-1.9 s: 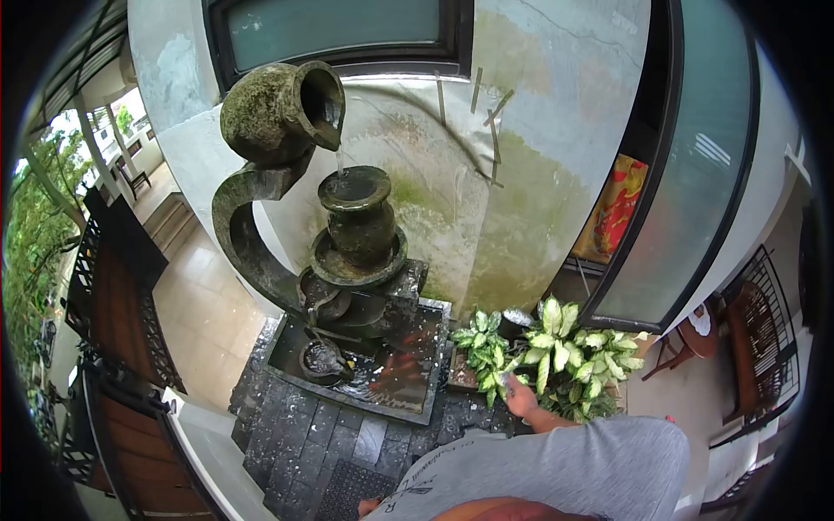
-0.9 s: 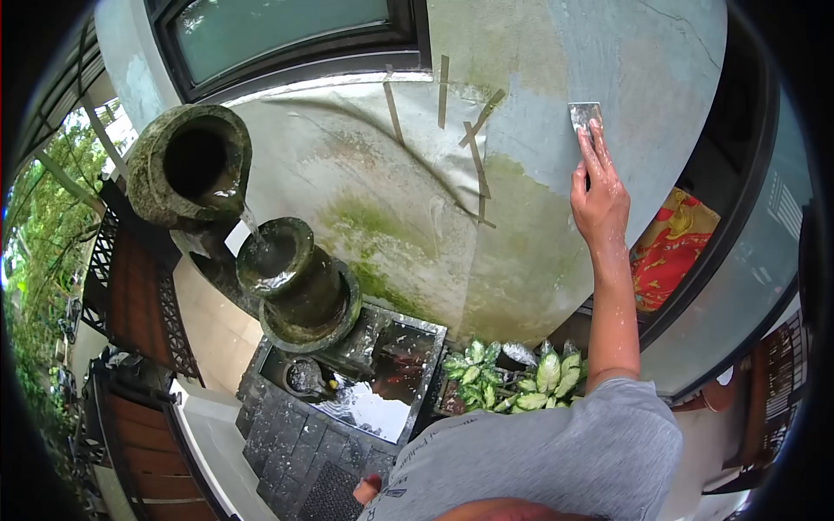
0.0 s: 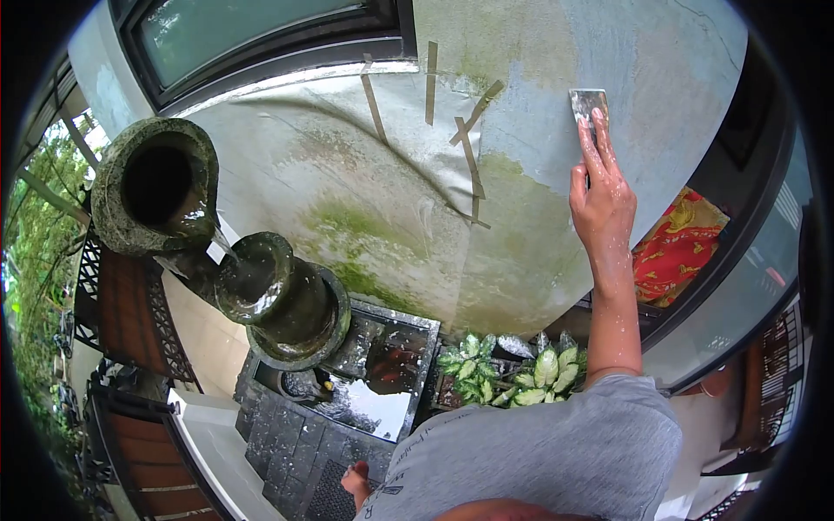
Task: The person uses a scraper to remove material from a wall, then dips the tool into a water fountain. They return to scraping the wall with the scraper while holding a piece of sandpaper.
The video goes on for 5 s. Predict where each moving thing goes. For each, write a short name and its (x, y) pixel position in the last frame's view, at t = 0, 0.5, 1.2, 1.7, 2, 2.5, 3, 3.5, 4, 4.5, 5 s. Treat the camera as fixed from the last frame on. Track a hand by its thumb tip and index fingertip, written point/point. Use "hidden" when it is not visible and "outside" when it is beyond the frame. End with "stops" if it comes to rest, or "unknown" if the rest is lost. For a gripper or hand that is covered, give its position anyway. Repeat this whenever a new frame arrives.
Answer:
left hand: (350, 464)/(352, 468) (353, 467)/(353, 471) (352, 462)/(352, 465) (356, 475)/(353, 478) (348, 469)/(350, 472) (348, 468)/(351, 471) (359, 468)/(357, 472) (352, 468)/(356, 471) (368, 470)/(353, 470) (348, 473)/(355, 472) (348, 458)/(352, 462)
right hand: (587, 167)/(584, 120) (587, 170)/(586, 125) (582, 150)/(581, 105) (588, 154)/(584, 108) (583, 166)/(580, 124) unknown

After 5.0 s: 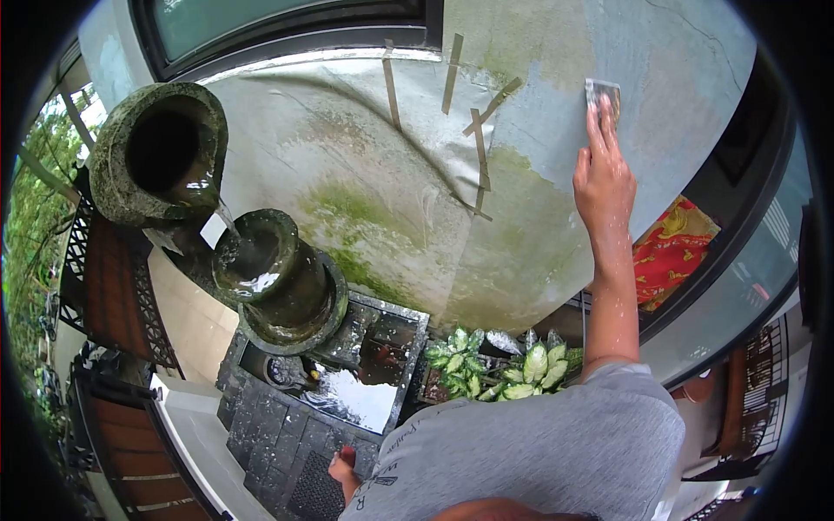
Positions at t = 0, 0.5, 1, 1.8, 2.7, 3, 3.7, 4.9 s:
flat metal scraper blade: (602, 96) (602, 94) (603, 78) (606, 85) (605, 61) (604, 58) (606, 62) (599, 46)
right hand: (593, 150)/(591, 103) (602, 146)/(597, 100) (602, 137)/(597, 91) (604, 128)/(595, 86) (610, 114)/(596, 69) (614, 119)/(598, 73) (614, 119)/(601, 76) (609, 99)/(591, 53)

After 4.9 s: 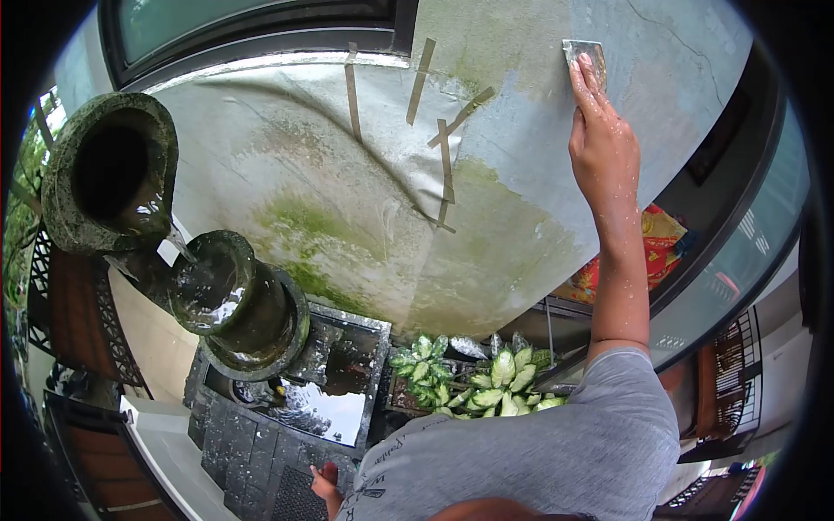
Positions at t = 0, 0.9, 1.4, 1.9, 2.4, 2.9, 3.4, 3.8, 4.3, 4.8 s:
flat metal scraper blade: (584, 59) (590, 75) (589, 81) (587, 66) (587, 43) (585, 20) (590, 13) outside (593, 15) (587, 67)
right hand: (589, 114)/(576, 66) (595, 123)/(581, 81) (589, 125)/(576, 81) (591, 112)/(576, 65) (589, 88)/(575, 43) (596, 76)/(579, 30) (605, 70)/(585, 20) (602, 52)/(577, 3) (605, 64)/(582, 15) (593, 117)/(578, 67)

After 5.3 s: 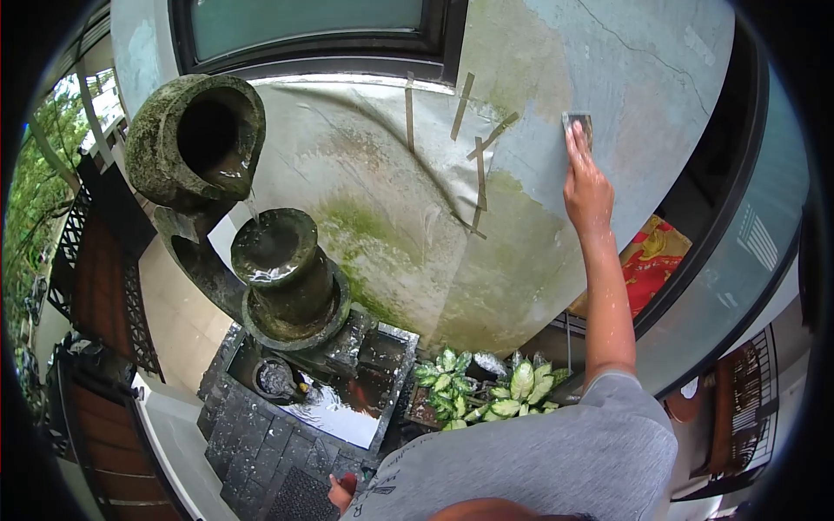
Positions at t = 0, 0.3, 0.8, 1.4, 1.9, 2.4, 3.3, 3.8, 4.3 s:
flat metal scraper blade: (577, 128) (580, 64) (581, 123) (576, 129) (576, 152) (578, 156) (573, 122) (577, 112) (575, 102)
red-handled hand tool: (348, 483) (336, 467) (335, 483) (332, 485) (326, 480) (324, 473) (333, 494) (321, 471) (332, 473)
left hand: (331, 477)/(349, 482) (320, 456)/(329, 461) (316, 475)/(330, 478) (313, 477)/(326, 481) (310, 473)/(320, 476) (307, 464)/(317, 469) (316, 482)/(325, 482) (306, 463)/(314, 466) (317, 461)/(327, 467)
right hand: (579, 167)/(571, 127) (585, 103)/(574, 67) (578, 160)/(572, 122) (573, 170)/(568, 130) (573, 189)/(567, 151) (574, 192)/(569, 157) (564, 149)/(563, 121) (573, 145)/(568, 114) (574, 139)/(565, 103)

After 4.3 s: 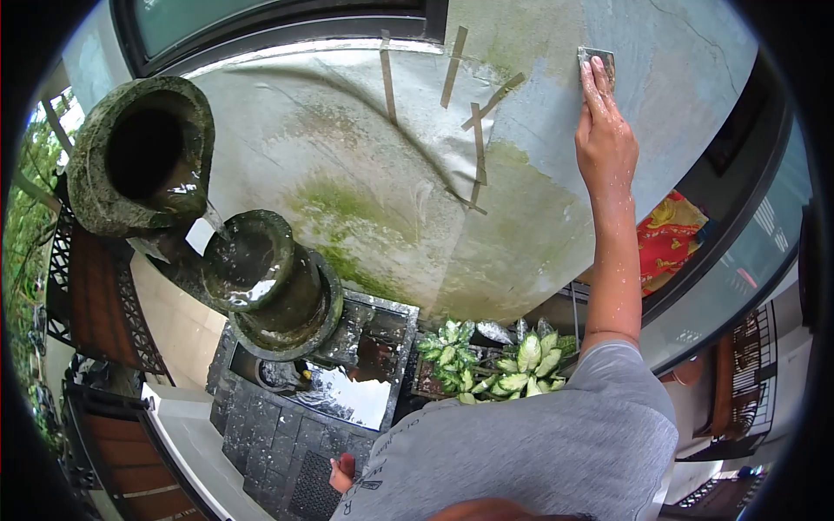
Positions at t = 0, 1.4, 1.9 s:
left hand: (330, 455)/(341, 458) (319, 448)/(326, 451) (325, 454)/(337, 456)

